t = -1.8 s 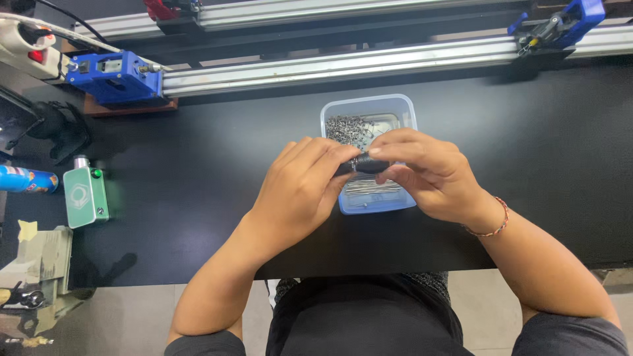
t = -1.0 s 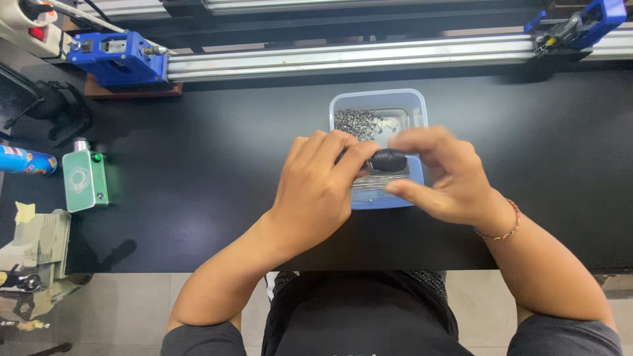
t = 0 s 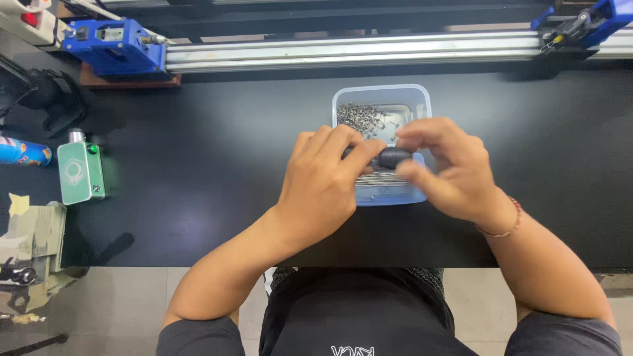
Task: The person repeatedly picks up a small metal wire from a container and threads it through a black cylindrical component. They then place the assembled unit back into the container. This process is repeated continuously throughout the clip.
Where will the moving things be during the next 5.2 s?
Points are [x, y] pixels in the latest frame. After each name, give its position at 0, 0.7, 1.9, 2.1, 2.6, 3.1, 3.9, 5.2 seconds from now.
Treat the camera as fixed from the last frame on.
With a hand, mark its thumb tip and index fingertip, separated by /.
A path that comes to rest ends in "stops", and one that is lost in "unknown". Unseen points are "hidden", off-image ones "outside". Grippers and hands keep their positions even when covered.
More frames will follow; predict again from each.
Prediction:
black coil jig handle with metal rod: [348, 153] [368, 159] [353, 184] [358, 178] [358, 163] [356, 152] [356, 155] [365, 160]
black cylindrical winding cap: [395, 158] [398, 160] hidden hidden [437, 156] [402, 151] [390, 154] [396, 159]
thin metal wire: hidden hidden [383, 177] [384, 173] [371, 162] [366, 138] [374, 179] [377, 161]
left hand: [347, 162]/[379, 148] [357, 148]/[382, 117] [374, 214]/[379, 185] [373, 200]/[383, 177] [370, 179]/[382, 153] [358, 156]/[369, 136] [364, 163]/[374, 137] [362, 154]/[379, 112]
right hand: [411, 150]/[395, 137] [390, 176]/[399, 150] [395, 177]/[384, 181] [404, 169]/[388, 174] [400, 151]/[398, 124] [409, 159]/[407, 132] [409, 161]/[386, 161] [399, 150]/[404, 189]

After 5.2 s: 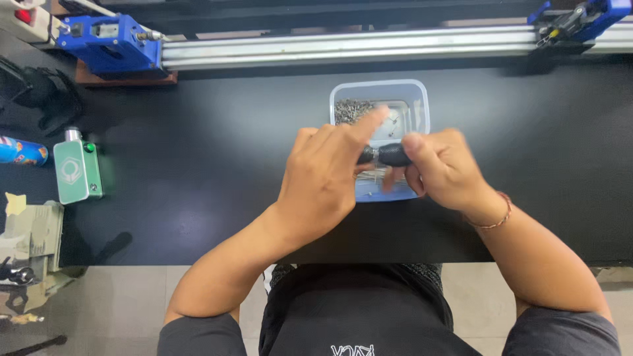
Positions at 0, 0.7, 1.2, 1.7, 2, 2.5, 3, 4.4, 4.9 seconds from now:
black coil jig handle with metal rod: [364, 154] [348, 150] [348, 150] [333, 127] [339, 154] [356, 173] [356, 148] [345, 149] [347, 149]
black cylindrical winding cap: [395, 154] [396, 153] [397, 149] hidden hidden hidden [428, 150] [390, 150] [392, 153]
thin metal wire: hidden hidden hidden hidden [380, 157] [384, 167] [369, 120] [373, 175] [373, 172]
left hand: [361, 149]/[378, 106] [351, 152]/[386, 141] [361, 157]/[362, 92] [330, 136]/[343, 94] [341, 161]/[357, 137] [376, 195]/[382, 172] [368, 163]/[373, 136] [363, 154]/[382, 135] [358, 147]/[379, 133]
right hand: [398, 144]/[403, 184] [407, 125]/[406, 190] [385, 164]/[391, 140] [401, 175]/[400, 184] [391, 156]/[391, 152] [403, 158]/[390, 168] [409, 151]/[400, 128] [408, 121]/[401, 189] [403, 128]/[418, 193]

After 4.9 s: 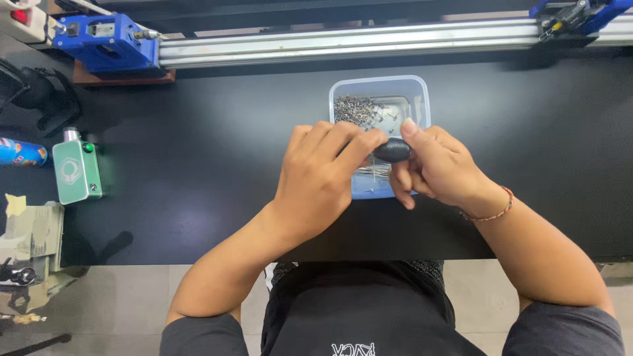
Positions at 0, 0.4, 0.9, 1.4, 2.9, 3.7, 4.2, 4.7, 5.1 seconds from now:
black coil jig handle with metal rod: [347, 147] [361, 154] [360, 152] [363, 151] [337, 160] [356, 160] [351, 149] [354, 154] [365, 159]
black cylindrical winding cap: [393, 150] [393, 153] [392, 152] [394, 151] hidden [438, 148] [397, 147] [382, 150] [390, 153]
thin metal wire: [374, 170] [374, 162] [373, 154] [373, 152] hidden hidden hidden hidden hidden
thin metal wire: hidden hidden hidden hidden [383, 153] [370, 154] [362, 137] [365, 152] [374, 180]
left hand: [358, 145]/[379, 131] [358, 145]/[373, 106] [363, 147]/[374, 108] [349, 138]/[370, 109] [343, 167]/[357, 145] [370, 175]/[378, 158] [351, 153]/[361, 138] [356, 160]/[368, 141] [360, 150]/[380, 137]
right hand: [404, 125]/[420, 191] [405, 132]/[425, 185] [402, 140]/[407, 180] [384, 168]/[393, 138] [395, 154]/[392, 152] [392, 150]/[398, 125] [407, 152]/[398, 136] [403, 151]/[383, 164] [402, 123]/[415, 195]

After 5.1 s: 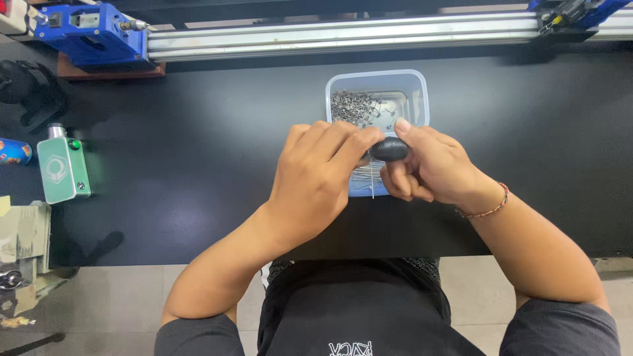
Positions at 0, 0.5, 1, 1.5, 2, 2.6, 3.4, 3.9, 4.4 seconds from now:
black coil jig handle with metal rod: [363, 156] [362, 153] [359, 154] [357, 153] [361, 152] [326, 125] [333, 146] [348, 175] [356, 172]
black cylindrical winding cap: [389, 149] [389, 150] [390, 153] [389, 152] [388, 152] hidden hidden hidden [427, 147]
thin metal wire: [372, 178] [371, 169] [371, 162] [370, 154] [369, 152] hidden hidden hidden hidden
thin metal wire: hidden hidden hidden hidden hidden hidden [378, 152] [392, 145] [380, 154]
left hand: [358, 147]/[379, 133] [353, 145]/[378, 117] [352, 146]/[374, 110] [356, 147]/[372, 105] [346, 136]/[374, 107] [327, 136]/[339, 87] [327, 153]/[357, 118] [366, 199]/[373, 176] [369, 188]/[380, 171]
right hand: [401, 119]/[413, 192] [400, 123]/[410, 187] [402, 128]/[418, 194] [401, 134]/[416, 187] [382, 168]/[391, 138] [404, 170]/[401, 180] [393, 158]/[399, 161] [386, 157]/[389, 166] [397, 148]/[386, 161]

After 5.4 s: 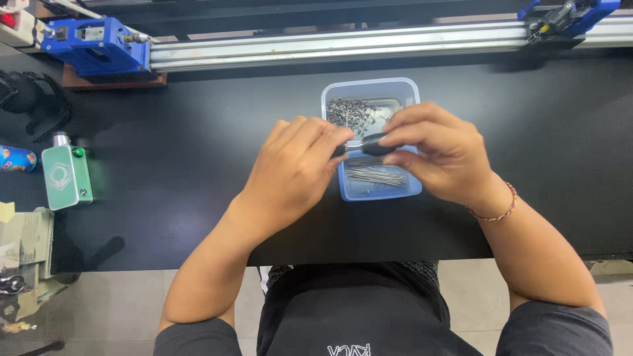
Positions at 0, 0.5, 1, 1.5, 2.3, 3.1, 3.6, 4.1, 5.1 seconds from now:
black coil jig handle with metal rod: [338, 151] [343, 153] [336, 148] [332, 150] [353, 162] [339, 167] [321, 122] [341, 183] [348, 157]
black cylindrical winding cap: [379, 145] [375, 153] [377, 153] [374, 153] [385, 159] [405, 157] hidden hidden [397, 153]
thin metal wire: [349, 139] [359, 177] [359, 157] [361, 159] [364, 161] [365, 162] hidden hidden hidden
thin metal wire: hidden hidden hidden hidden hidden hidden hidden [372, 172] [355, 132]
left hand: [337, 153]/[347, 139] [354, 162]/[359, 138] [353, 157]/[364, 140] [349, 155]/[366, 141] [354, 153]/[368, 117] [361, 183]/[355, 110] [312, 122]/[325, 95] [350, 193]/[363, 176] [347, 161]/[354, 147]
right hand: [385, 158]/[387, 145] [394, 154]/[366, 157] [390, 148]/[378, 123] [395, 131]/[374, 134] [395, 142]/[411, 194] [386, 177]/[393, 152] [377, 182]/[397, 177] [385, 176]/[376, 181] [389, 168]/[394, 157]

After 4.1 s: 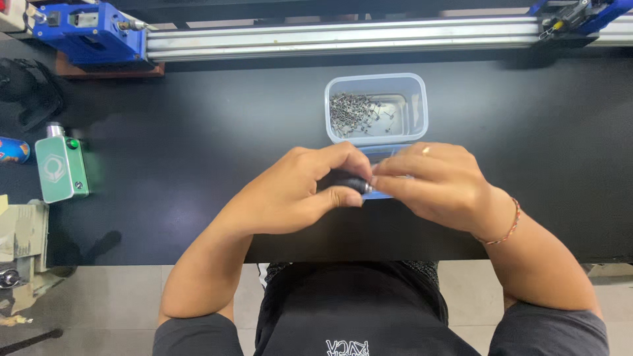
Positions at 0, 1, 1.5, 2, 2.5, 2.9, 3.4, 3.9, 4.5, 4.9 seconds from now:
black coil jig handle with metal rod: [345, 182] [352, 155] [350, 157] [355, 158] [352, 156] [336, 151] [337, 149] [341, 152] [343, 165] [347, 164]
black cylindrical winding cap: hidden [403, 152] [379, 153] [385, 155] [386, 154] [383, 157] [386, 155] [386, 157] [423, 153] hidden
thin metal wire: [377, 172] [360, 129] [359, 136] [368, 156] [366, 155] [366, 150] [367, 156] [368, 159] [369, 162] [377, 165]
left hand: [354, 192]/[367, 175] [351, 159]/[358, 145] [353, 162]/[362, 143] [362, 159]/[360, 144] [353, 160]/[364, 119] [348, 157]/[368, 144] [344, 153]/[368, 145] [345, 155]/[375, 144] [362, 181]/[366, 112] [364, 182]/[373, 125]
right hand: [390, 176]/[381, 181] [394, 167]/[400, 156] [384, 164]/[379, 146] [392, 146]/[400, 184] [382, 169]/[387, 145] [388, 176]/[392, 137] [391, 161]/[391, 133] [405, 138]/[381, 143] [402, 164]/[414, 149] [385, 163]/[376, 163]

